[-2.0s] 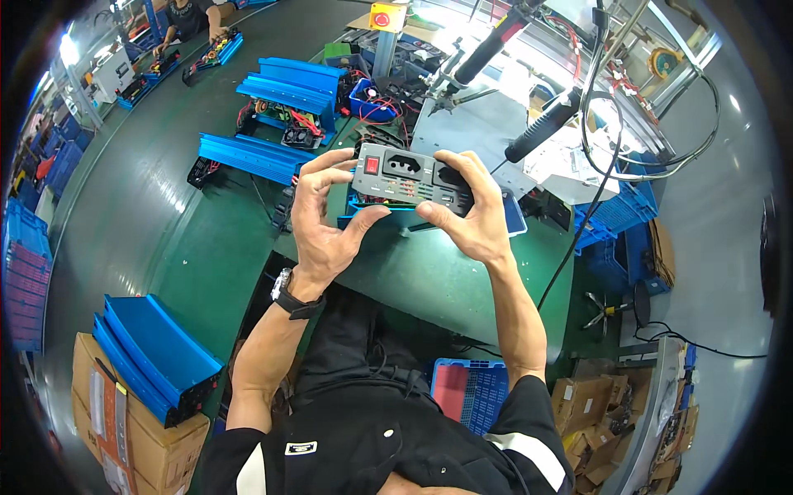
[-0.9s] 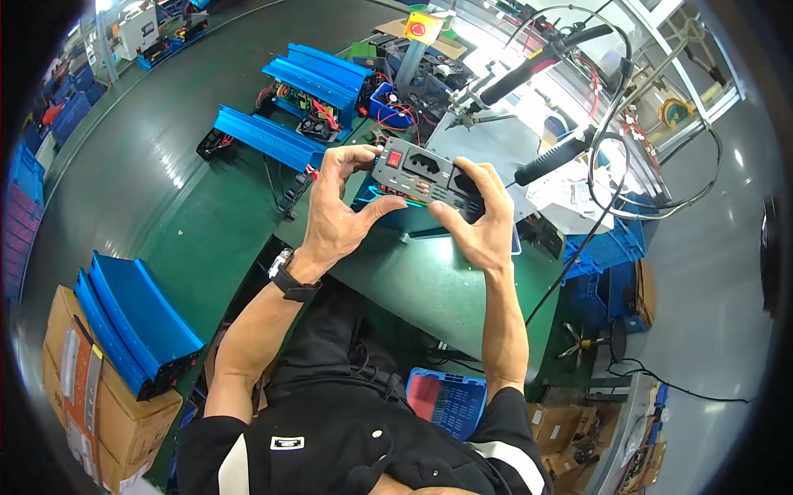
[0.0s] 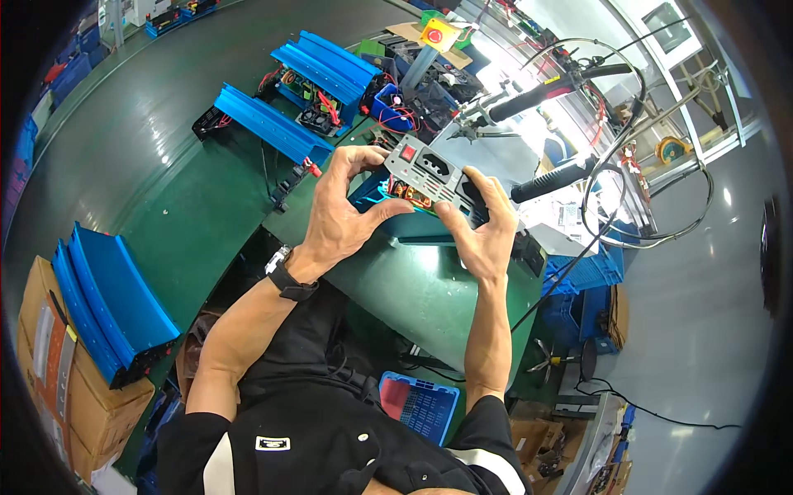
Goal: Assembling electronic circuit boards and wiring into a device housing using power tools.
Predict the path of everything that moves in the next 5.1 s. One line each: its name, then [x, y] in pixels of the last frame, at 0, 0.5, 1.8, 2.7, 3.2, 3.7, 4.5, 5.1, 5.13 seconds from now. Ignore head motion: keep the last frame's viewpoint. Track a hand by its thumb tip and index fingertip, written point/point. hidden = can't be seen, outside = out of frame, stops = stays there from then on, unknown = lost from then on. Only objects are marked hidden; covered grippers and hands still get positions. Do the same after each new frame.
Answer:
blue inverter with black socket panel: [429, 183] [428, 189] [429, 205] [425, 208] stops
left hand: [411, 210]/[379, 157] [414, 209]/[382, 155] [403, 229]/[372, 171] [398, 235]/[369, 175] unknown
right hand: [437, 205]/[464, 170] [440, 217]/[464, 175] [436, 234]/[461, 179] [430, 238]/[453, 182] stops

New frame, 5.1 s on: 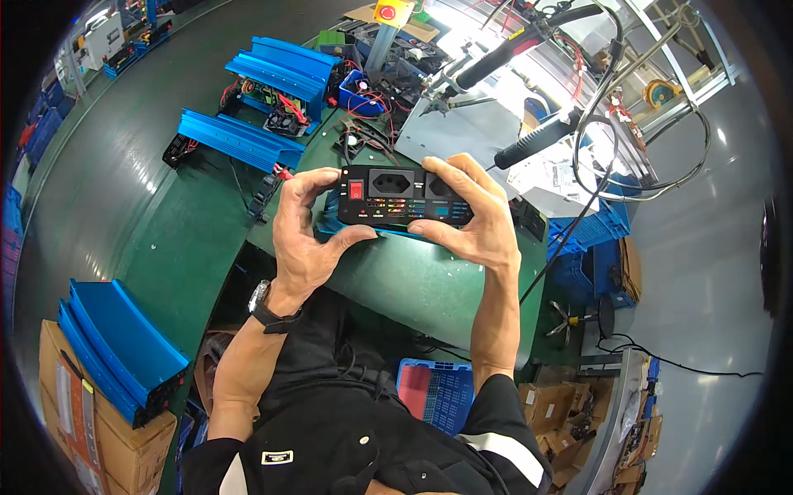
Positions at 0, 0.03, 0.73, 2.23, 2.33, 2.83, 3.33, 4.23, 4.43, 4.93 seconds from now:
blue inverter with black socket panel: [399, 199] [399, 200] [397, 193] [410, 186] [411, 187] [413, 183] stops
black corded electric screwdriver: [537, 140] [537, 140] [537, 140] [537, 140] [556, 122] [622, 165] [653, 169] [634, 159] [633, 164] [640, 174]
left hand: [375, 236]/[330, 172] [375, 235]/[330, 170] [377, 221]/[363, 165] [385, 212]/[415, 190] [386, 213]/[414, 191] [394, 208]/[421, 184] stops
right hand: [410, 232]/[425, 163] [410, 232]/[426, 163] [404, 231]/[424, 163] [514, 104]/[539, 116] [513, 98]/[538, 107] [591, 132]/[616, 140] [720, 119]/[712, 117] [697, 98]/[701, 100] [702, 105]/[705, 108] [710, 136]/[691, 128]

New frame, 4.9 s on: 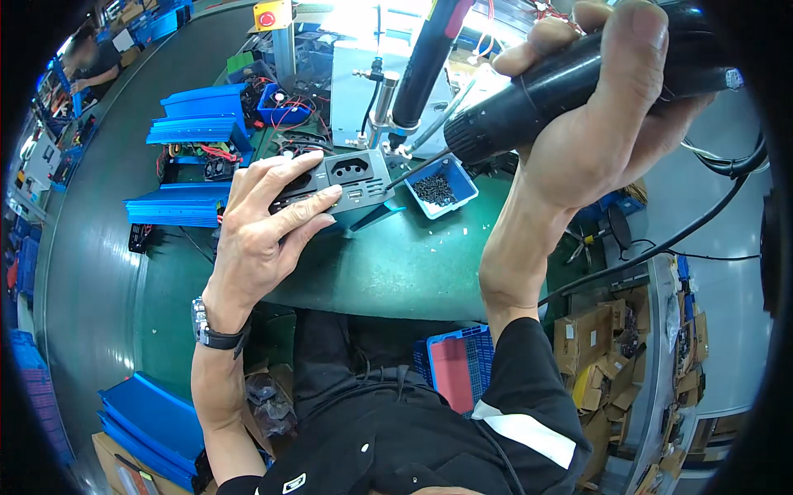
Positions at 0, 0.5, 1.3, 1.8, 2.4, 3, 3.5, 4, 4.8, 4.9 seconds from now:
blue inverter with black socket panel: [334, 190] [333, 190] [336, 181] [327, 183] [309, 213] [308, 220] [333, 185] stops
black corded electric screwdriver: [580, 84] [545, 76] [459, 57] [531, 51] [500, 113] [443, 107] [578, 125] [557, 102] [546, 92] [550, 89]

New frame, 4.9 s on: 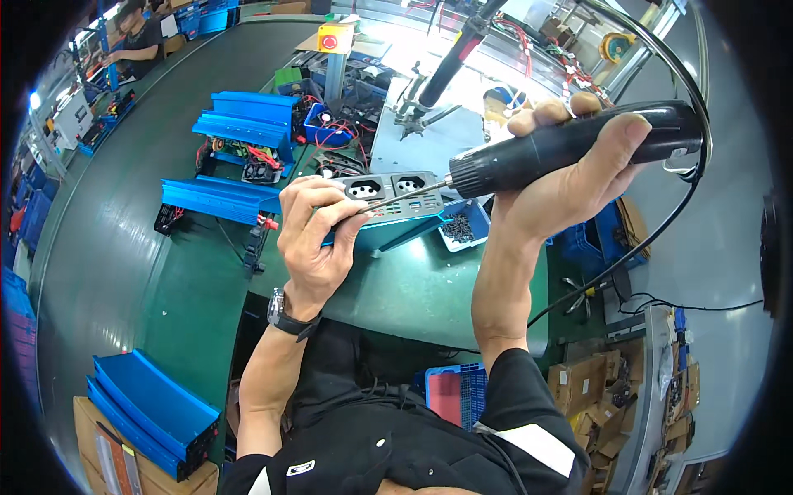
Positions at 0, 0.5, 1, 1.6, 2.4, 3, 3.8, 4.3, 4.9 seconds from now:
black corded electric screwdriver: [570, 147] [576, 142] [575, 136] [518, 116] [541, 107] [550, 106] [525, 103] [495, 95] [549, 93]
left hand: [369, 213]/[358, 206] [368, 217]/[361, 214] [371, 235]/[344, 184] [371, 229]/[344, 186] [360, 215]/[336, 178] [358, 207]/[349, 197] [373, 225]/[341, 176] [375, 228]/[341, 179] [373, 238]/[321, 176]
right hand: [644, 130]/[625, 105] [644, 122]/[624, 93] [678, 118]/[639, 65] [627, 106]/[535, 41] [635, 68]/[553, 39] [630, 74]/[589, 41] [631, 57]/[568, 25] [563, 40]/[512, 22] [619, 52]/[613, 38]

